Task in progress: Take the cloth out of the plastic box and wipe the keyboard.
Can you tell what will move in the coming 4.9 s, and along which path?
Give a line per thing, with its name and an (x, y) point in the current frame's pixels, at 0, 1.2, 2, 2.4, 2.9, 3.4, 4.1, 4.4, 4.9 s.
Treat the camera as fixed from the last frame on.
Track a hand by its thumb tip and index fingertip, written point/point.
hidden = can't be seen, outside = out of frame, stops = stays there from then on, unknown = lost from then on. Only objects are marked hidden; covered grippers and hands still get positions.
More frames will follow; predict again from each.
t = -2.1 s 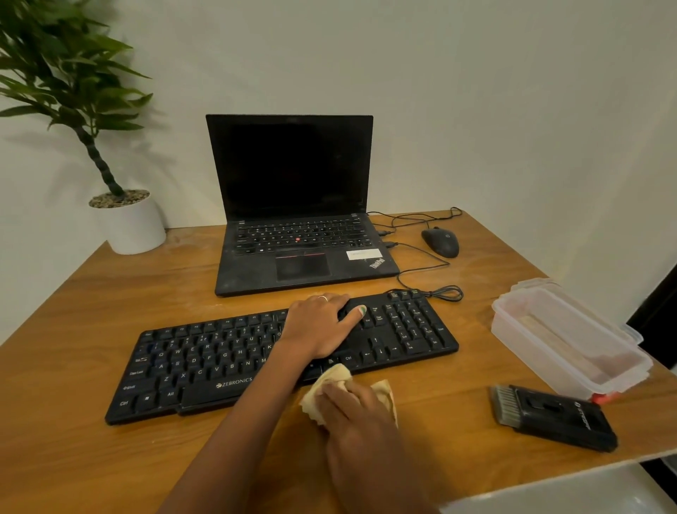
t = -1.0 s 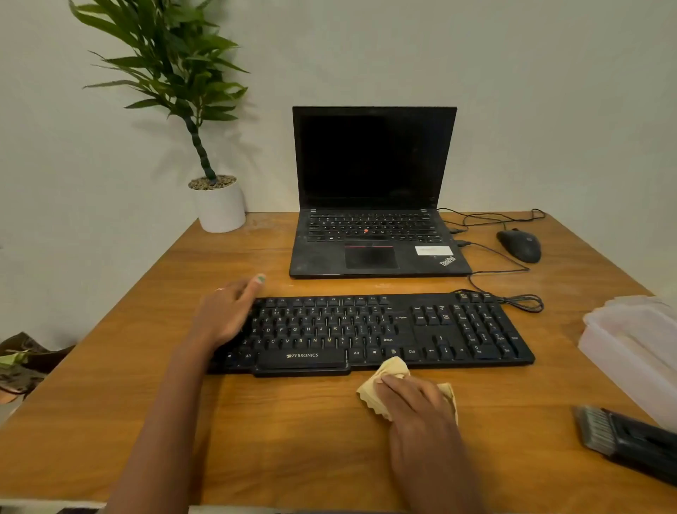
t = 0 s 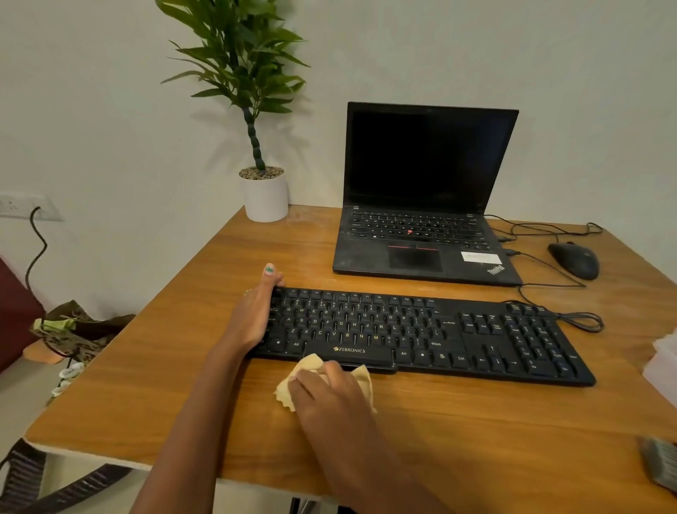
yellow cloth: (315, 379) (348, 288) (285, 296) (287, 289) (289, 287) (330, 287) (471, 299) (439, 316) (472, 379)
left hand: (268, 261)/(289, 270) (388, 374)/(359, 317) (397, 384)/(369, 343) (395, 384)/(367, 342) (396, 380)/(368, 341) (393, 372)/(364, 343) (399, 368)/(364, 318) (387, 373)/(353, 358) (390, 378)/(359, 318)
right hand: (301, 453)/(292, 414) (357, 272)/(325, 258) (297, 298)/(268, 297) (301, 289)/(272, 286) (310, 286)/(269, 276) (352, 292)/(317, 285) (458, 330)/(433, 296) (440, 346)/(399, 319) (488, 443)/(454, 376)

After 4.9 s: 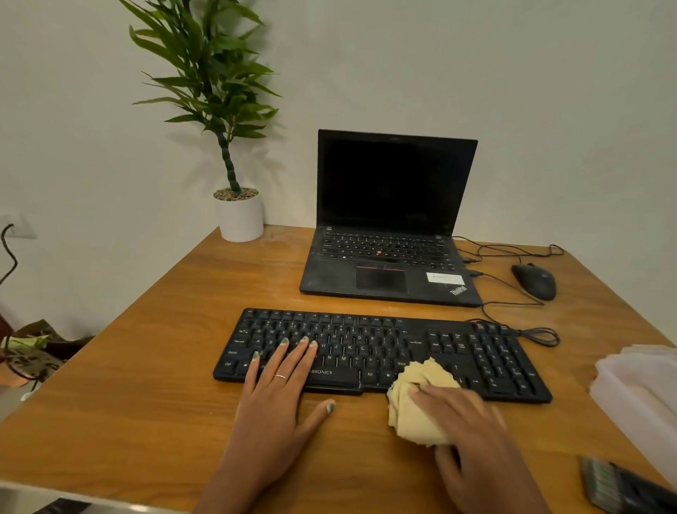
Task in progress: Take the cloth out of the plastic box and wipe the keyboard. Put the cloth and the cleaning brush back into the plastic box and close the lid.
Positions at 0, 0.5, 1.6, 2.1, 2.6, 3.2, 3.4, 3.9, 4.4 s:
yellow cloth: (421, 401) (422, 392) (436, 375) (473, 409) (469, 408) (490, 407) (488, 423) (436, 404) (440, 387)
black keyboard: (381, 353) (383, 344) (387, 328) stops
left hand: (338, 400)/(317, 339) (329, 377)/(323, 324) (367, 371)/(351, 316) (448, 396)/(464, 396) (447, 404)/(452, 389) (429, 350)/(429, 336) (480, 403)/(469, 373) (431, 371)/(438, 382) (437, 355)/(465, 372)
right hand: (434, 466)/(404, 397) (444, 499)/(420, 408) (455, 393)/(442, 346) (511, 384)/(470, 371) (496, 372)/(471, 366) (497, 350)/(480, 359) (491, 344)/(470, 358) (460, 372)/(440, 335) (435, 433)/(421, 385)

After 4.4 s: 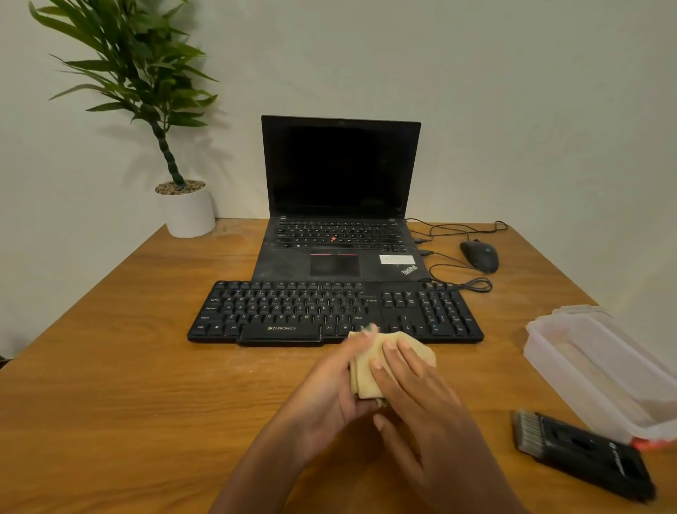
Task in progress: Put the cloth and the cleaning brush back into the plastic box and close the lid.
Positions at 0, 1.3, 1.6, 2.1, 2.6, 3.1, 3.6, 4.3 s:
yellow cloth: (381, 362) (597, 378) (608, 372) (614, 375) stops
black cleaning brush: (584, 454) (584, 454) (584, 454) (555, 442) (503, 370) (489, 370) (497, 373) (499, 369)
left hand: (376, 331)/(404, 346) (575, 337)/(565, 320) (573, 315)/(570, 310) (513, 375)/(518, 367) (494, 379)/(506, 379) (476, 363)/(489, 353) (480, 362)/(492, 347) (474, 350)/(475, 334)
right hand: (375, 406)/(364, 362) (641, 368)/(631, 346) (656, 367)/(643, 363) (539, 439)/(535, 376) (487, 377)/(500, 329) (495, 357)/(463, 354) (497, 352)/(470, 346) (479, 361)/(486, 324)

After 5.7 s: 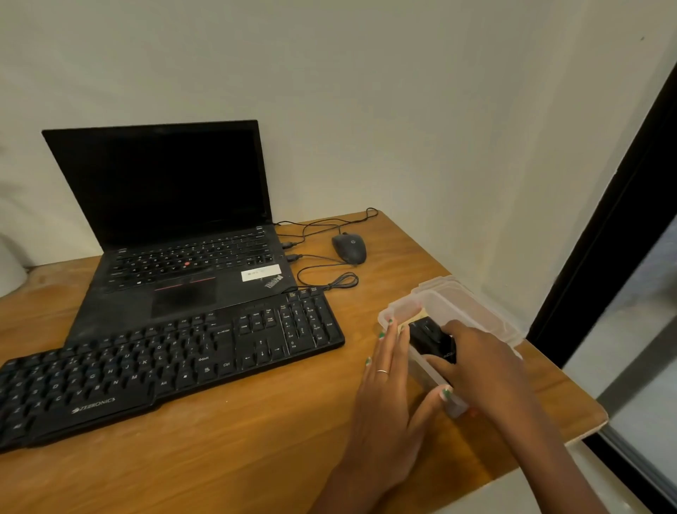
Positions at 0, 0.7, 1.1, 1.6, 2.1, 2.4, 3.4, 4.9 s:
clear plastic box with red latches: (434, 344) (434, 344) (434, 344) (434, 344) (434, 344) (434, 344) (434, 344) (444, 362)
clear plastic lid: (476, 309) (476, 310) (487, 307) (448, 331) (451, 344) stops
left hand: (449, 381)/(410, 319) (465, 406)/(409, 318) (470, 409)/(412, 322) (470, 408)/(402, 319) (470, 411)/(394, 319) (472, 411)/(389, 321) (423, 391)/(426, 332) (434, 390)/(426, 333)
right hand: (421, 347)/(437, 320) (491, 326)/(513, 331) (520, 305)/(538, 294) (458, 376)/(458, 350) (467, 361)/(459, 353) (475, 322)/(469, 315) (470, 374)/(458, 337) (488, 418)/(479, 327)

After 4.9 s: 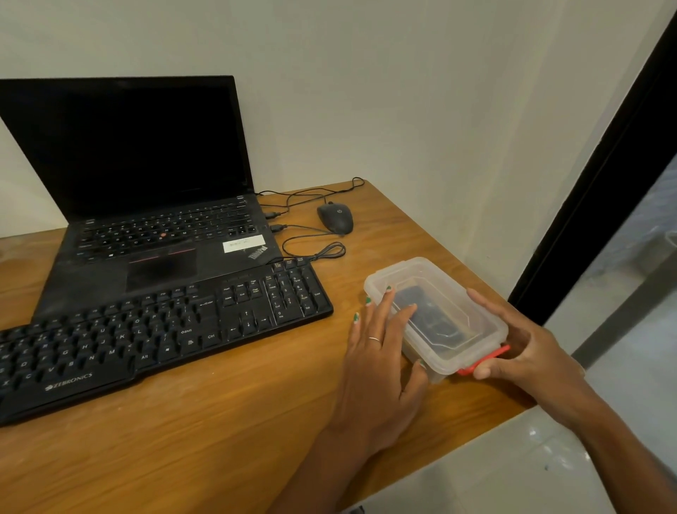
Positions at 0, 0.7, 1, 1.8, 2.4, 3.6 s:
clear plastic box with red latches: (435, 326) (433, 320) (432, 317) (436, 315) (428, 308) (338, 257)
clear plastic lid: (436, 313) (433, 310) (430, 310) (433, 310) (425, 305) (350, 250)
left hand: (423, 354)/(416, 299) (389, 269)/(369, 249) (390, 252)/(387, 277) (397, 262)/(393, 252) (430, 325)/(381, 278) (320, 338)/(301, 280)
right hand: (477, 378)/(468, 292) (428, 339)/(417, 307) (427, 337)/(420, 314) (422, 339)/(416, 317) (423, 337)/(421, 305) (303, 292)/(319, 253)

